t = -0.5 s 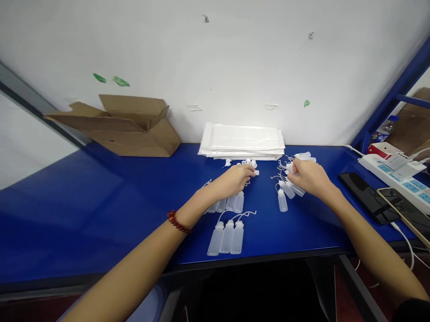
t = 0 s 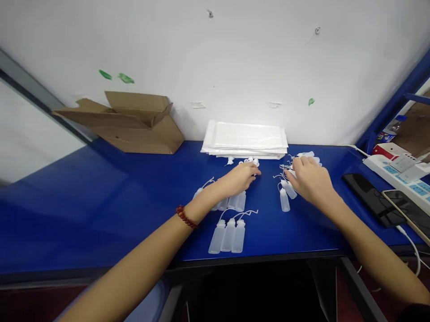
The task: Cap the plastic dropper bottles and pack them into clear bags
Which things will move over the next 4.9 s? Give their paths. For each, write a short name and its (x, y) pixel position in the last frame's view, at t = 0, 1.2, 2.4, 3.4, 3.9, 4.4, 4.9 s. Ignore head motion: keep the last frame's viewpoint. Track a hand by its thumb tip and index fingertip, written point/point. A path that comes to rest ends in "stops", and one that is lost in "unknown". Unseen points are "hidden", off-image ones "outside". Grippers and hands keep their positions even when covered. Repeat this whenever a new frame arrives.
translucent plastic dropper bottle: (239, 237) (272, 181) (275, 176) (268, 180) (276, 182) (275, 182) (275, 186)
white dropper cap: (255, 174) (255, 163) (269, 169) (264, 179) (268, 181) (268, 181) (269, 186)
left hand: (254, 175)/(262, 177) (256, 161)/(257, 161) (269, 167)/(269, 168) (274, 173)/(265, 187) (268, 176)/(267, 186) (272, 177)/(263, 194) (273, 183)/(267, 198)
right hand: (286, 171)/(291, 171) (264, 191)/(269, 166) (272, 173)/(270, 175) (269, 185)/(265, 184) (267, 185)/(263, 178) (268, 186)/(264, 178) (272, 190)/(265, 178)

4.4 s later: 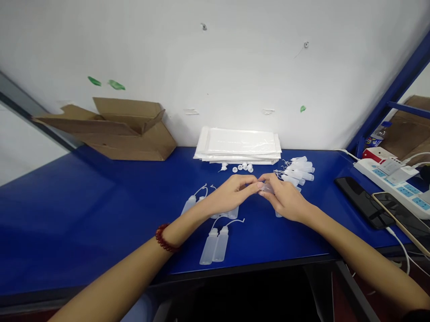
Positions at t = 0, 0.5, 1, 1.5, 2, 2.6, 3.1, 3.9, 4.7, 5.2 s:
translucent plastic dropper bottle: (267, 188) (268, 192) (269, 191) (269, 193) (266, 181) (268, 182) (267, 183) (292, 177) hidden hidden
left hand: (265, 184)/(256, 201) (266, 189)/(260, 205) (265, 185)/(259, 202) (265, 187)/(262, 196) (260, 174)/(252, 190) (262, 182)/(261, 186) (266, 177)/(259, 193) (247, 173)/(253, 171) (243, 175)/(254, 176) (243, 173)/(245, 169)
right hand: (261, 192)/(257, 184) (265, 196)/(258, 184) (262, 197)/(255, 178) (260, 200)/(254, 182) (263, 186)/(261, 179) (265, 176)/(274, 190) (264, 180)/(263, 187) (288, 177)/(295, 183) (280, 176)/(282, 181) (235, 229)/(249, 247)

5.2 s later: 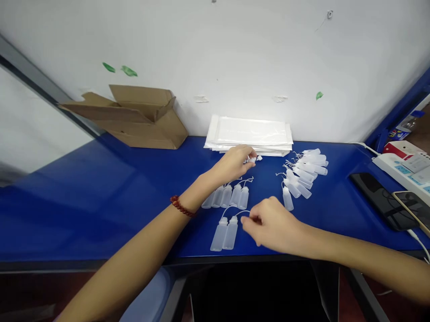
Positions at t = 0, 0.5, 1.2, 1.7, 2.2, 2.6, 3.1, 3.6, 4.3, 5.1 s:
translucent plastic dropper bottle: (230, 234) (229, 235) (279, 184) (282, 175) (281, 177) (281, 178) stops
white dropper cap: (252, 160) (247, 161) (255, 166) (267, 171) (269, 172) (268, 175) (271, 175) (272, 174) (273, 177) (270, 179)
left hand: (252, 164)/(255, 160) (250, 165)/(251, 161) (262, 172)/(258, 166) (273, 175)/(276, 173) (274, 177)/(277, 172) (273, 178)/(274, 175) (273, 179)/(271, 176) (275, 178)/(268, 169) (276, 175)/(274, 179) (274, 182)/(272, 186)
right hand: (244, 219)/(259, 238) (232, 232)/(248, 246) (276, 183)/(287, 192) (275, 178)/(281, 176) (273, 180)/(277, 175) (275, 179)/(276, 176) (272, 181)/(276, 178) (274, 179)/(277, 176) (276, 179)/(278, 179) (272, 183)/(278, 180)

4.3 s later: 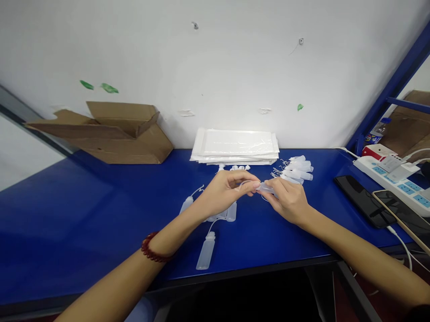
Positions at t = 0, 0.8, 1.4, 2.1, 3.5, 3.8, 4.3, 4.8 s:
translucent plastic dropper bottle: (267, 188) (269, 189) (270, 184) (269, 187) (290, 173) hidden hidden hidden
translucent plastic dropper bottle: (206, 252) (206, 252) (206, 252) (206, 252) (206, 252) (206, 252) (206, 252) (245, 205)
left hand: (261, 184)/(261, 188) (260, 191)/(260, 195) (261, 184)/(258, 199) (262, 191)/(264, 195) (256, 178)/(254, 171) (258, 175)/(256, 166) (240, 163)/(242, 151) (237, 162)/(241, 151)
right hand: (262, 188)/(265, 187) (259, 192)/(266, 188) (262, 188)/(261, 182) (263, 179)/(272, 192) (286, 168)/(285, 171) (273, 178)/(272, 182) (182, 258)/(213, 246) (206, 248)/(219, 248)

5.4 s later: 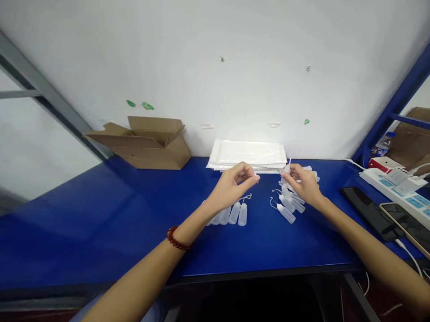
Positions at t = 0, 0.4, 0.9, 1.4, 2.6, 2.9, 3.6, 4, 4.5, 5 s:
translucent plastic dropper bottle: (287, 173) (281, 181) (279, 195) (278, 196) (278, 197) (277, 188) (278, 191) (276, 197) stops
white dropper cap: (257, 177) (262, 181) (270, 193) (269, 194) (268, 195) (266, 188) (267, 191) (267, 199) stops
left hand: (260, 177)/(252, 180) (266, 185)/(266, 180) (274, 196)/(276, 200) (273, 196)/(274, 203) (273, 196)/(268, 209) (267, 185)/(261, 202) (272, 192)/(268, 203) (275, 202)/(266, 209) (276, 196)/(265, 213) (272, 201)/(263, 206)
right hand: (281, 173)/(283, 173) (279, 182)/(269, 173) (274, 191)/(270, 186) (273, 189)/(270, 186) (273, 189)/(268, 188) (273, 190)/(270, 190) (274, 191)/(270, 193) (274, 189)/(285, 203) (276, 188)/(276, 198) (274, 184)/(284, 200)

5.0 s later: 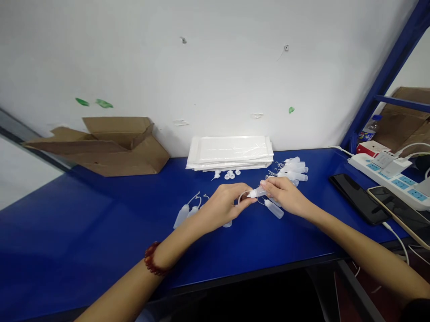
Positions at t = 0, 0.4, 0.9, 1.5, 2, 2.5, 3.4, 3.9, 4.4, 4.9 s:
translucent plastic dropper bottle: (261, 191) (277, 170) hidden hidden hidden hidden hidden hidden hidden hidden
translucent plastic dropper bottle: (227, 223) (227, 223) (227, 223) (225, 215) (227, 217) (228, 217) (237, 210) (249, 183) (244, 186) (245, 184)
white dropper cap: (252, 194) (268, 171) hidden hidden hidden hidden hidden hidden hidden hidden
left hand: (258, 198)/(249, 204) (231, 182)/(233, 180) (227, 180)/(238, 177) (228, 181)/(238, 178) (229, 182)/(238, 181) (234, 183)/(237, 180) (237, 177)/(236, 171) (237, 175)/(235, 171) (237, 176)/(239, 177) (242, 180)/(243, 186)
right hand: (258, 181)/(270, 196) (272, 171)/(274, 168) (249, 204)/(244, 203) (222, 229)/(218, 227) (224, 230)/(220, 228) (229, 215)/(231, 216) (238, 211)/(242, 209) (250, 174)/(247, 181) (245, 178)/(241, 183) (251, 178)/(245, 176)

